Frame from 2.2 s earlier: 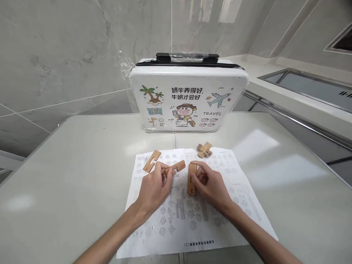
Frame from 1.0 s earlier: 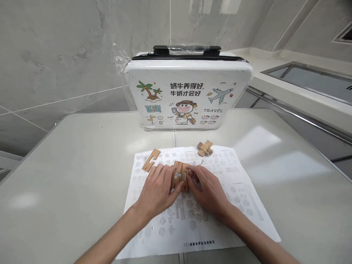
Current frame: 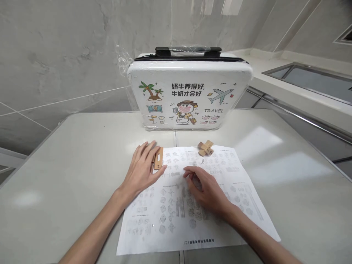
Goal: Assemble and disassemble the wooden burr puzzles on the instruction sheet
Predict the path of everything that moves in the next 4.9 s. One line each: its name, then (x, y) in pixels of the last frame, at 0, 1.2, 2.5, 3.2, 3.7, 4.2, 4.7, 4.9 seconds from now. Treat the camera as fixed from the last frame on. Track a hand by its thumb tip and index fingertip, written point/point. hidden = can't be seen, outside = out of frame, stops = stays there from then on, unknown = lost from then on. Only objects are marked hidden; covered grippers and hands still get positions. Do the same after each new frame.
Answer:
pale notched wooden block: (209, 151) (209, 151) (188, 178) (189, 176) (186, 176) (183, 179) (187, 177) (186, 176)
pale notched wooden block: (207, 145) (207, 145) (177, 172) (177, 169) (174, 166) (171, 163) (177, 168) (179, 171)
pale C-shaped wooden block: (202, 150) (202, 150) (180, 186) (180, 183) (174, 175) (169, 171) (176, 177) (178, 180)
left hand: (165, 165)/(162, 148) (164, 166)/(163, 148) (190, 201)/(182, 170) (189, 194)/(178, 167) (184, 183)/(174, 161) (175, 176)/(171, 157) (184, 186)/(173, 161) (187, 191)/(176, 164)
right hand: (191, 179)/(183, 172) (212, 149)/(201, 157) (186, 185)/(189, 193) (186, 182)/(179, 172) (188, 182)/(183, 174) (187, 184)/(184, 179) (188, 178)/(188, 176) (187, 181)/(185, 170)

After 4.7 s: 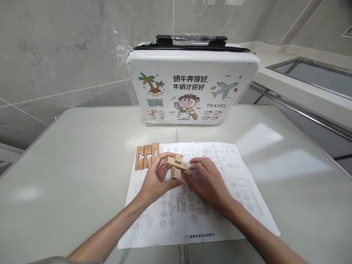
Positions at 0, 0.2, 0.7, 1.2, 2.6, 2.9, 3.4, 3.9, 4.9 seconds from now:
pale notched wooden block: (188, 172) (187, 172) (185, 170) (182, 168) (172, 167) (170, 162) (166, 148) (165, 154) (165, 154)
pale notched wooden block: (177, 164) (180, 167) (187, 159) (188, 163) (178, 165) (175, 160) (171, 147) (171, 153) (171, 153)
pale C-shaped wooden block: (176, 172) (178, 175) (172, 164) (173, 171) (166, 168) (164, 165) (161, 149) (159, 156) (159, 156)
left hand: (185, 181)/(173, 156) (188, 186)/(176, 159) (182, 174)/(169, 151) (183, 178)/(173, 162) (177, 175)/(180, 156) (175, 168)/(180, 155) (177, 169)/(181, 158) (184, 185)/(189, 182) (183, 184)/(189, 181)
right hand: (188, 174)/(189, 171) (187, 176)/(185, 165) (194, 168)/(192, 167) (194, 169)/(195, 169) (185, 178)/(176, 164) (184, 179)/(177, 162) (186, 177)/(178, 164) (191, 176)/(182, 170) (191, 177)/(182, 174)

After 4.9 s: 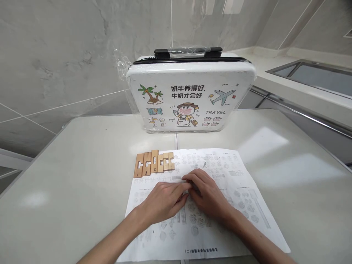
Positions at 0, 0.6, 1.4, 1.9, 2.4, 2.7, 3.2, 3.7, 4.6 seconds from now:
flat brown wooden piece with C-shaped notch: (139, 166) (139, 166) (141, 167) (138, 165) (137, 165) (137, 166) (137, 167) (138, 166) (175, 200)
flat brown notched wooden piece marked 1: (147, 164) (147, 164) (147, 167) (145, 163) (142, 165) (142, 165) (142, 165) (144, 164) (185, 201)
flat brown slotted wooden piece marked 2: (155, 161) (155, 161) (155, 161) (152, 160) (151, 160) (151, 161) (151, 161) (152, 159) (193, 190)
left hand: (185, 193)/(191, 190) (185, 193)/(191, 190) (158, 181)/(155, 148) (156, 173)/(151, 150) (153, 170)/(149, 150) (153, 170)/(149, 150) (153, 173)/(149, 150) (155, 170)/(149, 147) (196, 219)/(192, 175)
right hand: (193, 185)/(183, 182) (193, 185)/(182, 182) (190, 183)/(183, 183) (190, 183)/(183, 183) (190, 183)/(183, 183) (190, 183)/(183, 183) (190, 183)/(183, 183) (189, 183)/(183, 184) (189, 176)/(176, 180)

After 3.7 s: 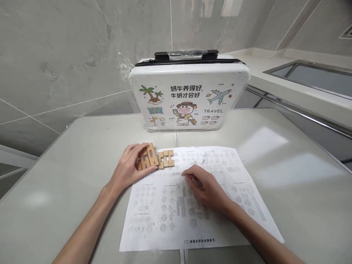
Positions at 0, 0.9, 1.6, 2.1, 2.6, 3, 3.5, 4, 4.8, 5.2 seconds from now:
flat brown wooden piece with C-shaped notch: (139, 162) (174, 191) (182, 162) (184, 165) (190, 169) (200, 178) (203, 177) (202, 177) (196, 167) (194, 167)
flat brown notched wooden piece marked 1: (145, 159) (183, 189) (188, 171) (182, 174) (182, 175) (184, 177) (186, 178) (187, 179) (181, 170) (180, 170)
flat brown slotted wooden piece marked 2: (152, 155) (191, 184) (195, 176) (196, 171) (198, 169) (195, 160) (199, 158) (198, 159) (207, 156) hidden
left hand: (156, 166)/(150, 145) (194, 211)/(190, 169) (184, 185)/(191, 179) (170, 167)/(172, 172) (174, 171)/(173, 177) (177, 179)/(175, 183) (179, 178)/(175, 184) (183, 181)/(180, 185) (172, 169)/(172, 178) (173, 169)/(172, 177)
right hand: (188, 178)/(182, 179) (188, 171)/(176, 176) (193, 165)/(180, 165) (195, 163)/(181, 158) (199, 165)/(185, 159) (208, 166)/(193, 155) (209, 164)/(196, 153) (207, 167)/(195, 154) (209, 157)/(208, 157) (198, 169)/(193, 182)

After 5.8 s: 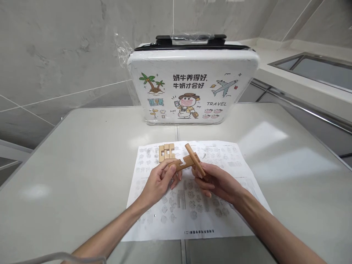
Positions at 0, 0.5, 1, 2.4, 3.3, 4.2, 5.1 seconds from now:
flat brown wooden piece with C-shaped notch: (195, 160) (190, 163) (190, 163) (193, 166) (185, 159) hidden (191, 163)
flat brown slotted wooden piece marked 2: hidden hidden hidden hidden (208, 153) (193, 165) (186, 161)
left hand: (178, 165)/(183, 165) (180, 167)/(186, 164) (180, 168)/(188, 166) (181, 172)/(190, 168) (174, 165)/(178, 164) (178, 175)/(185, 170) (177, 174)/(183, 167)
right hand: (199, 165)/(203, 178) (195, 167)/(197, 181) (194, 168)/(195, 182) (196, 170)/(197, 183) (209, 153)/(200, 156) (197, 163)/(185, 156) (192, 168)/(186, 151)

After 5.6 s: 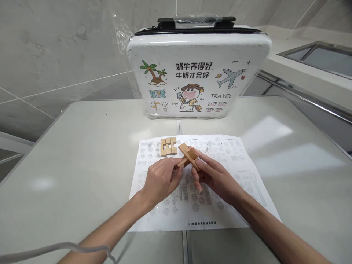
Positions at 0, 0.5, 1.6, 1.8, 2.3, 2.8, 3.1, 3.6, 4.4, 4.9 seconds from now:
flat brown wooden piece with C-shaped notch: (193, 155) (191, 157) (193, 156) (194, 159) (196, 162) (208, 146) (220, 141) (229, 139) (235, 137) (235, 138)
flat brown notched wooden piece marked 1: (183, 161) (182, 164) (182, 162) (183, 162) (187, 165) (200, 147) (214, 143) (224, 140) (229, 139) (231, 141)
flat brown slotted wooden piece marked 2: (188, 154) (185, 155) (188, 156) (189, 157) (190, 159) (203, 145) (215, 137) (227, 135) (232, 134) (232, 135)
left hand: (181, 167)/(184, 165) (181, 168)/(182, 166) (179, 167)/(179, 166) (179, 168)/(179, 166) (180, 170)/(182, 169) (182, 162)/(174, 147) (178, 159)/(172, 139) (179, 155)/(173, 136) (179, 155)/(173, 136) (181, 157)/(175, 137)
right hand: (196, 160)/(187, 147) (195, 162)/(185, 149) (194, 164)/(185, 148) (193, 168)/(186, 147) (194, 173)/(195, 143) (204, 154)/(211, 133) (219, 140)/(222, 130) (231, 135)/(238, 139) (235, 134)/(239, 139) (255, 139)/(248, 137)

